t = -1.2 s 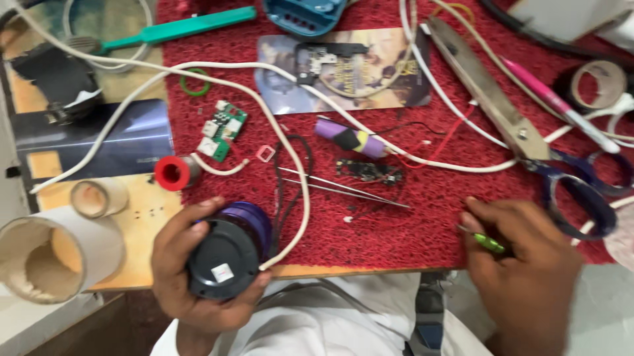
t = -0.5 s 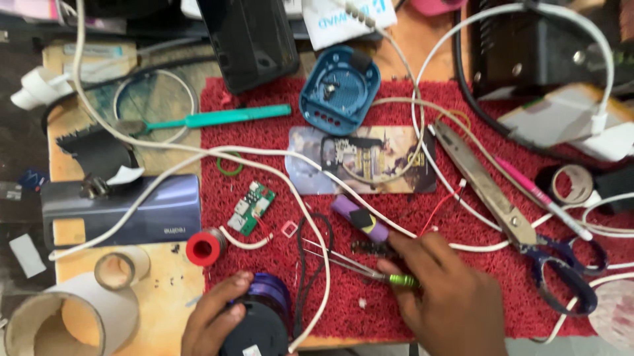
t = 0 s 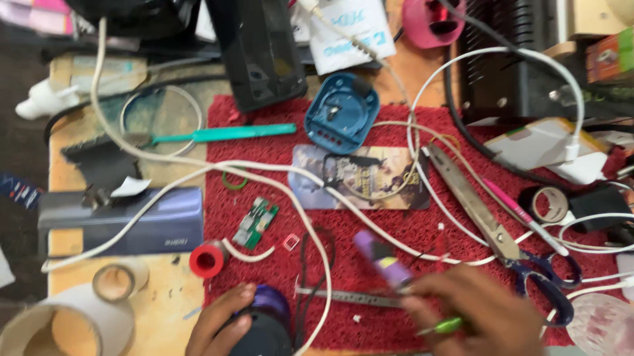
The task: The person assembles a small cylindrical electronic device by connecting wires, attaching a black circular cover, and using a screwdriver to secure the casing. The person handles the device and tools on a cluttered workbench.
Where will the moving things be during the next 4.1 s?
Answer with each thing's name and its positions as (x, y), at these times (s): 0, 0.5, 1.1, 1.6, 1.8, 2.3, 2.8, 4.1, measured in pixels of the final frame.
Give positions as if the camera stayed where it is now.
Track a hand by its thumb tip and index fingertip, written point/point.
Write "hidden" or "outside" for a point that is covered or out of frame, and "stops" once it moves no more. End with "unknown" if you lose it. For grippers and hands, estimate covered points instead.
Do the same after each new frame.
black and purple cylindrical device: (260, 324) (265, 339) (263, 341) (263, 340) (265, 340) (263, 338) (265, 337) (299, 324)
small green screwdriver: (446, 326) (535, 264) (391, 200) (458, 248) (494, 220) (542, 199) (610, 215) (387, 228)
purple battery with wired black circuit board: (382, 259) (492, 210) hidden hidden hidden (495, 209) (495, 209) hidden
printed phone skin card: (359, 178) (359, 178) (340, 180) (369, 200) (394, 173) (502, 109) (565, 114) (387, 170)
looped beige cable with black connector: (381, 196) (381, 196) (381, 196) (398, 137) (432, 136) (426, 126) (426, 126) (362, 153)
left hand: (248, 327)/(246, 306) (305, 355)/(253, 313) (299, 352)/(251, 310) (302, 355)/(253, 308) (303, 355)/(254, 310) (301, 351)/(253, 307) (297, 354)/(250, 318) (296, 339)/(288, 316)
right hand: (410, 297)/(418, 286) (500, 244)/(513, 244) (385, 209)/(375, 145) (431, 210)/(433, 195) (468, 181)/(480, 169) (515, 162)/(533, 153) (579, 175)/(599, 173) (356, 209)/(354, 169)

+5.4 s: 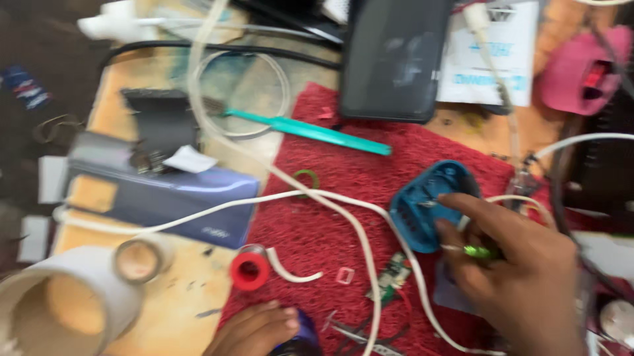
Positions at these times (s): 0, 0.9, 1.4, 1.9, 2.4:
black and purple cylindrical device: (295, 338) outside outside outside outside
small green screwdriver: (477, 252) (482, 234) (532, 214) (554, 281) outside
blue plastic casing: (434, 206) (448, 191) stops
looped beige cable with black connector: (515, 200) (459, 270) (469, 229) (448, 266) outside
left hand: (286, 343)/(289, 324) outside outside outside outside
right hand: (444, 231)/(450, 206) (453, 213)/(460, 205) (501, 190)/(519, 184) (535, 298)/(550, 290) outside

